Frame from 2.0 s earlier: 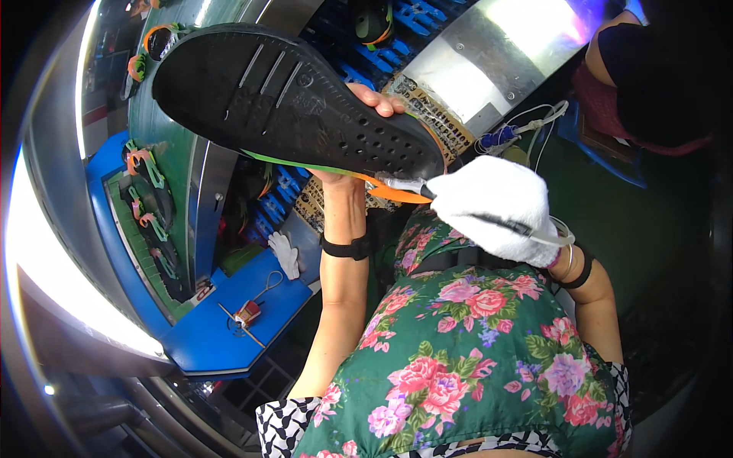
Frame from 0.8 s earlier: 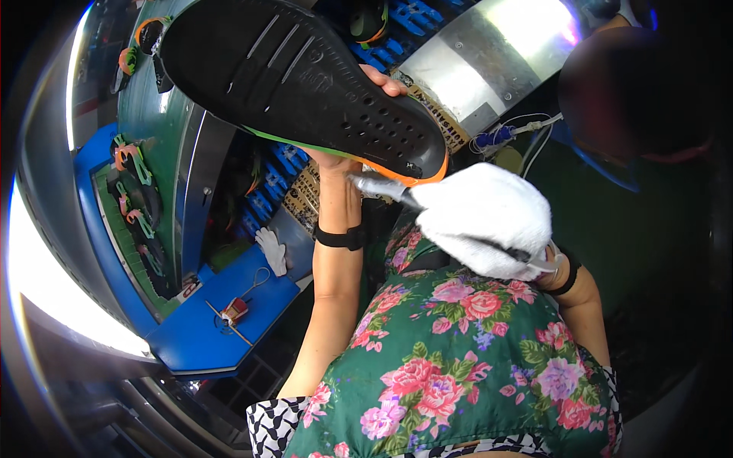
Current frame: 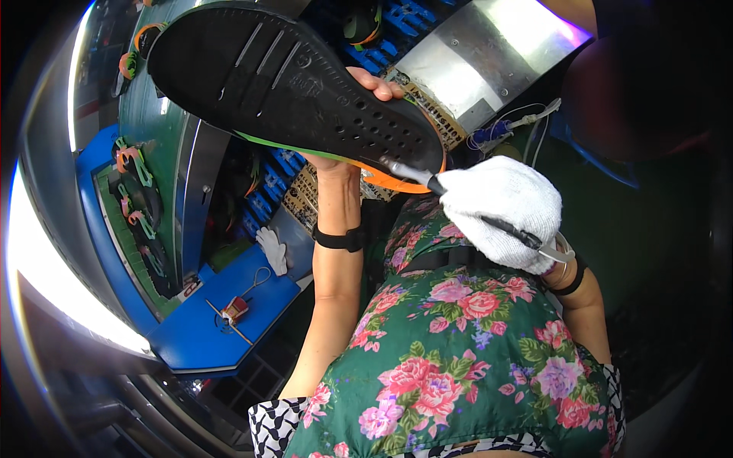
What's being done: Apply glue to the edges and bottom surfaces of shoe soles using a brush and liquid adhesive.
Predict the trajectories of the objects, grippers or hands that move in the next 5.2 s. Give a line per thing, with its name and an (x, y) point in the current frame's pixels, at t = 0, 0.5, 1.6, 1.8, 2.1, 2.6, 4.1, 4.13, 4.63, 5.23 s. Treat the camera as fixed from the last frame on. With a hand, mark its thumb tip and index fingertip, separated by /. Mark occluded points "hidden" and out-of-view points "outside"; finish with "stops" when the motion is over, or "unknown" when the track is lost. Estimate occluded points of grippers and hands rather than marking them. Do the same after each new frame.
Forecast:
black sole with orange and green rim: (295, 94) (322, 83) (400, 50) (408, 52) (433, 69) (444, 93) (412, 91) (413, 91) (403, 79) (351, 44)
glue brush with feed tube: (464, 204) (458, 205) (458, 166) (450, 193) (456, 194) (457, 171) (487, 76) (482, 68) (458, 42) (458, 79)
left hand: (264, 124)/(361, 77) (284, 95)/(379, 75) (310, 27)/(413, 14) (297, 31)/(427, 23) (364, 19)/(443, 54) (413, 33)/(451, 72) (364, 101)/(442, 77) (365, 102)/(441, 77) (359, 99)/(428, 74) (309, 75)/(403, 21)
right hand: (457, 205)/(455, 202) (446, 212)/(439, 204) (445, 175)/(440, 162) (443, 207)/(431, 192) (445, 211)/(427, 202) (450, 194)/(430, 181) (482, 98)/(468, 58) (480, 94)/(461, 51) (454, 83)/(422, 43) (443, 104)/(427, 76)

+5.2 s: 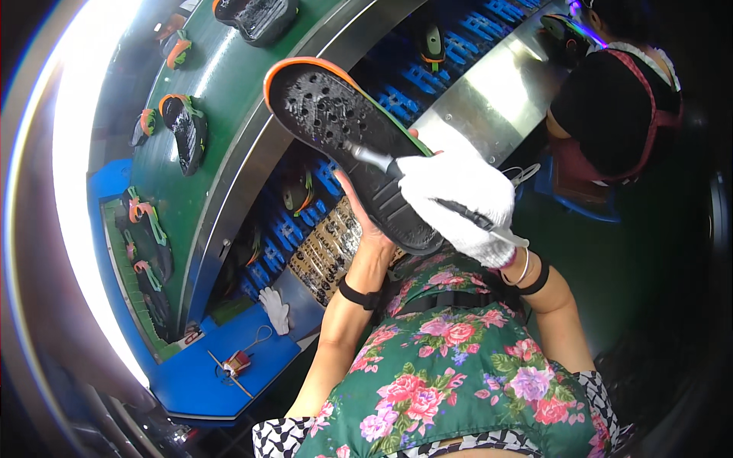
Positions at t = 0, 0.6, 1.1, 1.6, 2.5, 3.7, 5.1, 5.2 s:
black sole with orange and green rim: (355, 149) (348, 150) (354, 150) (367, 153) (425, 155) (415, 150) (416, 122) (416, 124)
glue brush with feed tube: (426, 190) (430, 240) (434, 250) (447, 250) (444, 249) (463, 211) (457, 221) (461, 235)
left hand: (325, 172)/(392, 129) (316, 168)/(393, 126) (312, 169)/(387, 123) (313, 173)/(402, 132) (364, 154)/(406, 148) (363, 151)/(416, 142) (363, 127)/(412, 126) (363, 126)/(417, 125)
right hand: (417, 205)/(408, 191) (422, 250)/(414, 240) (428, 257)/(421, 241) (437, 262)/(434, 256) (446, 269)/(435, 258) (454, 220)/(451, 213) (453, 242)/(450, 233) (463, 241)/(462, 232)

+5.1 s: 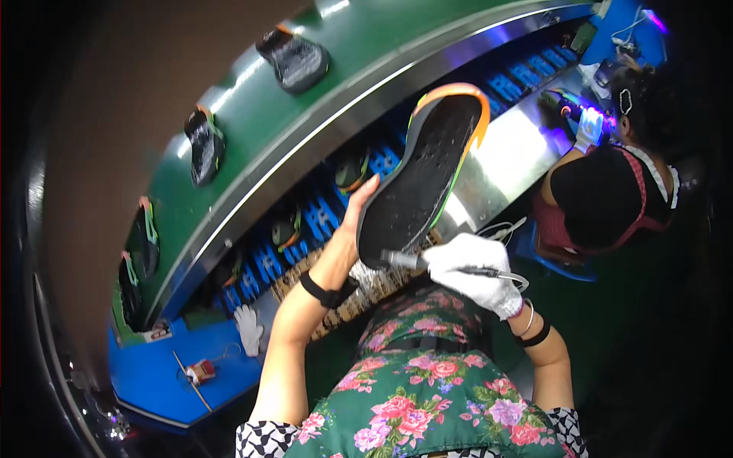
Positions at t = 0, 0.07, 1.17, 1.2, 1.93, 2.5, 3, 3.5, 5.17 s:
black sole with orange and green rim: (421, 174) (422, 176) (396, 7) (391, 7) (391, 7) (391, 7) (391, 7) (391, 7) hidden
black sole with orange and green rim: hidden hidden hidden hidden hidden outside (411, 128) (380, 240) (357, 233)
glue brush with feed tube: (444, 266) (447, 279) (533, 240) (537, 240) (547, 246) (553, 233) (543, 265) (480, 258) (336, 276)
left hand: (372, 173)/(414, 179) (372, 172)/(419, 179) (371, 18)/(409, 17) (379, 18)/(421, 22) outside outside (438, 185)/(369, 115) (376, 270)/(387, 251) (315, 261)/(366, 240)
right hand: (439, 284)/(438, 276) (448, 284)/(448, 276) (540, 247)/(541, 234) (541, 247)/(542, 235) (549, 253)/(555, 244) (555, 241)/(559, 233) (548, 273)/(556, 267) (479, 273)/(481, 259) (342, 278)/(330, 261)

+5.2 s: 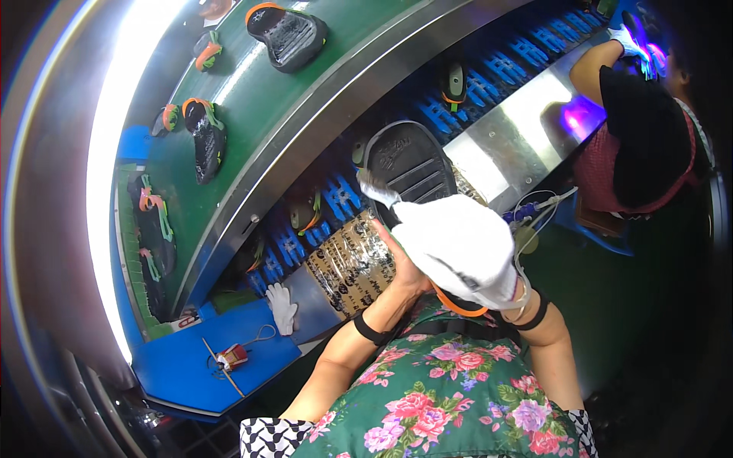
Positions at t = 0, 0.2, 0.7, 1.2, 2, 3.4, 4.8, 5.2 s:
black sole with orange and green rim: (418, 192) (417, 222) (406, 198) (411, 205) (388, 201) (370, 187) (378, 167) (382, 161)
glue brush with feed tube: (421, 231) (440, 208) (419, 251) (441, 239) (431, 270) (459, 265) (468, 271) (459, 277)
left hand: (373, 229)/(426, 201) (367, 232)/(417, 201) (369, 224)/(425, 204) (379, 221)/(432, 210) (339, 209)/(433, 205) (317, 202)/(403, 174) (348, 175)/(418, 167) (347, 175)/(418, 161)
right hand: (427, 235)/(415, 210) (432, 237)/(422, 211) (423, 256)/(412, 241) (429, 258)/(421, 242) (430, 279)/(420, 268) (455, 273)/(452, 260) (463, 281)/(461, 267) (457, 285)/(449, 278)

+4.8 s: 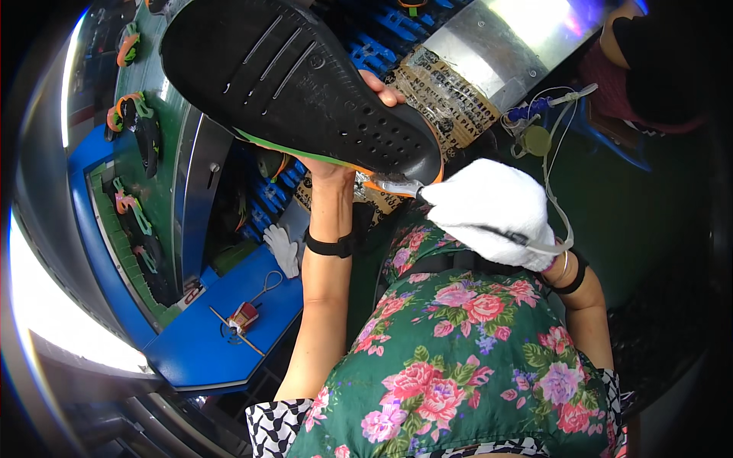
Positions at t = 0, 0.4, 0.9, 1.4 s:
black sole with orange and green rim: (304, 94) (309, 84) (320, 81) hidden
glue brush with feed tube: (452, 211) (440, 220) (436, 219) (445, 217)
left hand: (269, 115)/(359, 78) (268, 115)/(359, 71) (254, 119)/(373, 68) unknown
right hand: (448, 222)/(441, 207) (440, 229)/(423, 226) (439, 231)/(422, 225) (446, 228)/(435, 220)

